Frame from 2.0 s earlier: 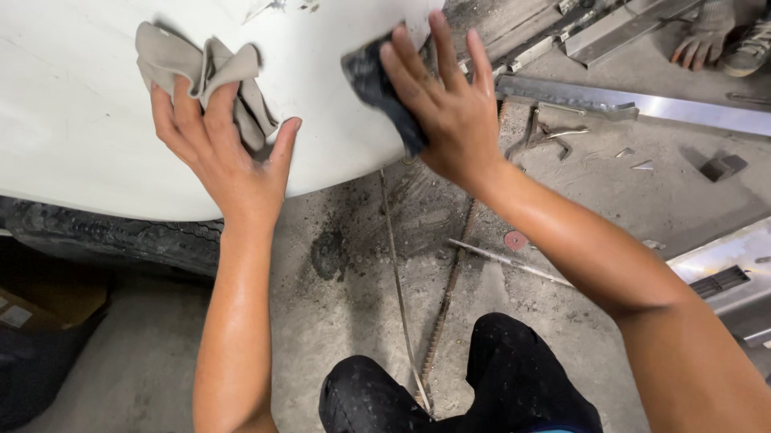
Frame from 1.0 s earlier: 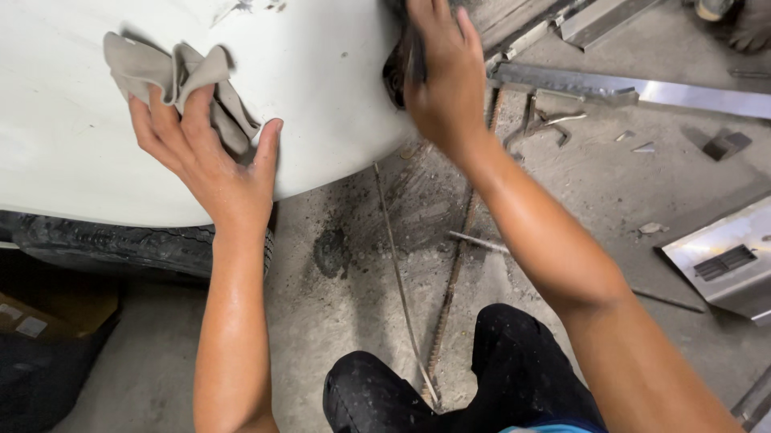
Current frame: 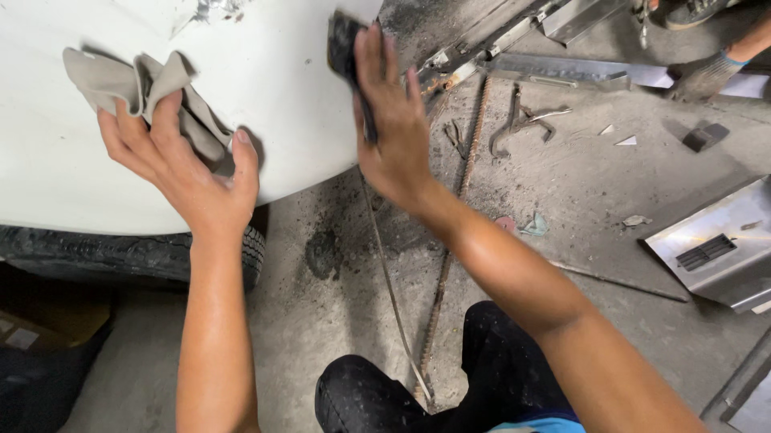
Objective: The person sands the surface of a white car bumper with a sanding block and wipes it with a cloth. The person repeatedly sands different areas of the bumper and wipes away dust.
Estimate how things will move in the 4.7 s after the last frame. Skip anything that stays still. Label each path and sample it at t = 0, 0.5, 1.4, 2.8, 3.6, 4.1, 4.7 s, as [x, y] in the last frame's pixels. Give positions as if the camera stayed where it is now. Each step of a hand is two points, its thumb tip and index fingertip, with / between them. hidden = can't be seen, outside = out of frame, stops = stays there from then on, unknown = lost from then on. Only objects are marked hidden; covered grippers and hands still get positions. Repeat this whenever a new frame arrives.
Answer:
dark sanding block: [351, 66] [376, 71] [461, 232] [338, 106] [378, 44] [303, 83] [350, 64]
grey wiping cloth: [147, 96] [160, 94] [426, 223] [438, 311] [441, 306] [440, 306] [434, 304]
left hand: [248, 126]/[181, 87] [229, 139]/[164, 97] [425, 227]/[430, 214] [330, 111]/[350, 56] [312, 80]/[335, 12] [323, 103]/[336, 22] [362, 109]/[352, 23]
right hand: [368, 68]/[377, 19] [371, 78]/[382, 27] [476, 218]/[444, 221] [441, 287]/[432, 291] stops

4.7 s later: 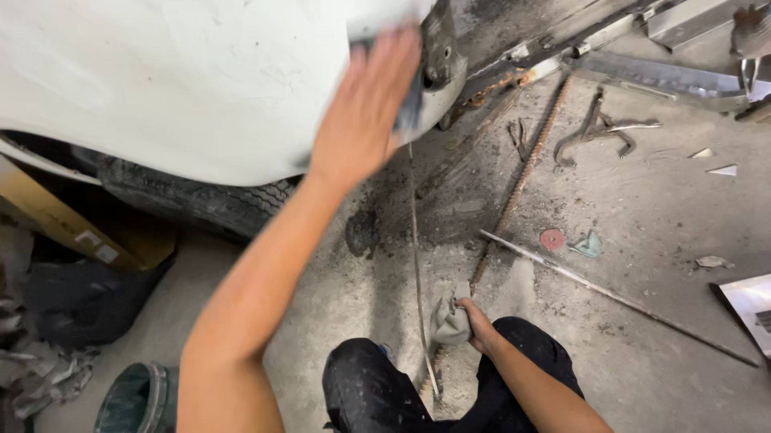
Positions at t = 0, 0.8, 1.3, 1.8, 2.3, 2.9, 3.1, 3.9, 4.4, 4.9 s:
dark sanding block: [395, 82] [382, 120] [355, 48] [367, 118] [334, 65] [358, 109] [284, 49] [336, 31] [394, 97] [404, 21]
grey wiping cloth: [449, 320] [469, 324] [470, 318] [476, 331] [477, 324] [474, 329] [471, 321] [475, 315] stops
left hand: [400, 123]/[401, 46] [392, 124]/[388, 59] [366, 88]/[337, 40] [374, 118]/[358, 66] [357, 102]/[336, 54] [368, 117]/[331, 62] [346, 77]/[287, 38] [377, 93]/[345, 39] [410, 108]/[398, 33] [373, 70]/outside
right hand: [460, 302]/[449, 307] [474, 297]/[462, 304] [476, 299]/[466, 307] [475, 304]/[466, 315] [475, 304]/[467, 314] [474, 303]/[465, 311] [475, 304]/[466, 313] [478, 300]/[469, 310] [479, 292]/[469, 299] [479, 293]/[468, 300]

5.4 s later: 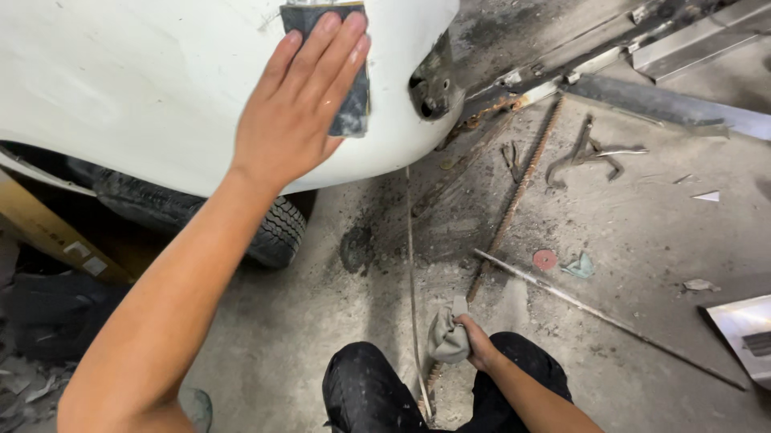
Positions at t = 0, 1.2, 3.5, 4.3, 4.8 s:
dark sanding block: [335, 70] [443, 59] [335, 296] [357, 282] [329, 43]
grey wiping cloth: [447, 336] [442, 336] hidden [350, 320] outside
left hand: [386, 110]/[386, 16] [424, 98]/[423, 7] [322, 303]/[348, 302] [343, 271]/[375, 286] outside
right hand: [455, 318]/[443, 323] [450, 315]/[441, 319] [168, 126]/[139, 122] [379, 281]/[385, 283] [309, 30]/[349, 37]

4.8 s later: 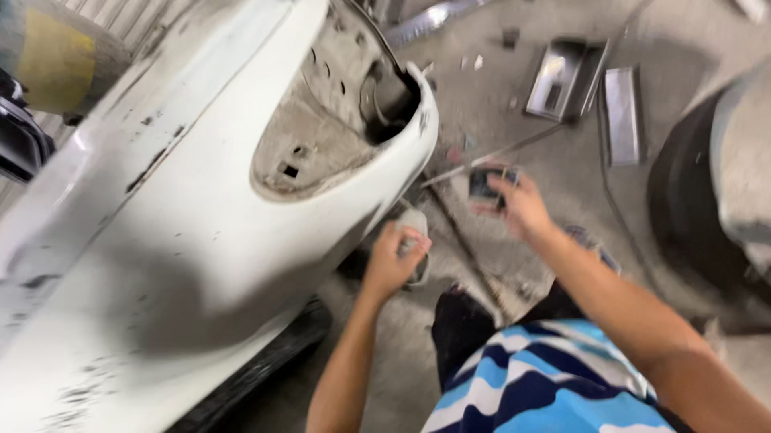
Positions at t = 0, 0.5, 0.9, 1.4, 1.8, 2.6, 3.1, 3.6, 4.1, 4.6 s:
dark sanding block: [492, 184] [438, 166] [460, 174] [470, 185] [458, 153] [463, 144] [490, 121] [437, 146] [447, 122] [461, 118]
grey wiping cloth: [412, 238] [176, 239] [161, 252] [144, 237] [155, 241] [143, 245] [153, 237] [157, 236] [143, 234] [150, 228]
left hand: [422, 256]/[416, 253] [145, 277]/[157, 242] [109, 283]/[116, 247] [110, 280]/[120, 238] [103, 290]/[112, 241] [115, 275]/[111, 241] [116, 282]/[118, 235] [123, 280]/[124, 233] [121, 283]/[115, 236] [129, 272]/[124, 232]
right hand: [491, 186]/[482, 178] [441, 160]/[455, 120] [473, 177]/[473, 165] [470, 185]/[468, 174] [451, 138]/[442, 150] [452, 140]/[451, 147] [485, 130]/[489, 112] [441, 147]/[447, 129] [438, 138]/[439, 113] [428, 155]/[420, 131]

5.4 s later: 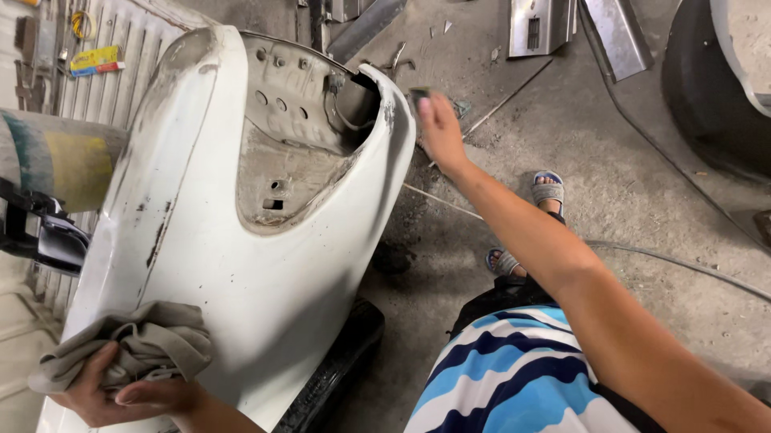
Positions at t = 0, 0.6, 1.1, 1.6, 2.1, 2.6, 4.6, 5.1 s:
dark sanding block: [422, 106] [415, 103] [417, 114] [409, 90] [399, 72] [371, 62] [383, 91] [379, 107]
grey wiping cloth: [133, 346] [137, 357] [134, 365] [133, 368] [127, 355] [135, 361] hidden [246, 389]
left hand: [128, 394]/[112, 344] [97, 377]/[87, 360] [102, 361]/[99, 347] [95, 372]/[81, 362] [106, 365]/[80, 362] [113, 375]/[69, 388] unknown
right hand: [422, 102]/[418, 93] [398, 108]/[400, 118] [404, 119]/[405, 123] [392, 107]/[394, 115] [379, 84]/[383, 93] [355, 67]/[364, 72] [387, 100]/[393, 95] [382, 119]/[375, 118]

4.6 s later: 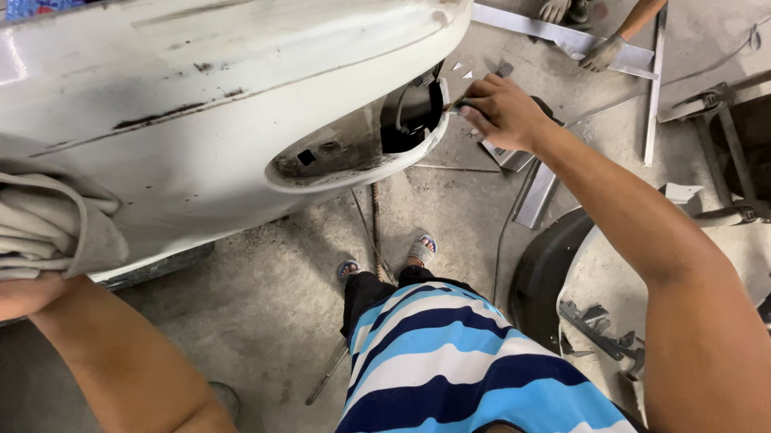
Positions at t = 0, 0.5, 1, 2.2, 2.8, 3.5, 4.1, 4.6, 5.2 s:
dark sanding block: [465, 106] [455, 117] [458, 129] [474, 112] [519, 187] [513, 281] [501, 116] [502, 124] [518, 81]
grey wiping cloth: hidden [41, 228] [50, 226] [12, 198] [478, 130] [511, 130] [316, 251] [271, 275] [332, 230]
right hand: [464, 117]/[464, 115] [451, 130]/[439, 117] [454, 132]/[449, 124] [456, 131]/[452, 114] [529, 179]/[523, 189] [517, 289]/[524, 266] [498, 124]/[511, 100] [508, 109]/[526, 82] [515, 82]/[526, 56]

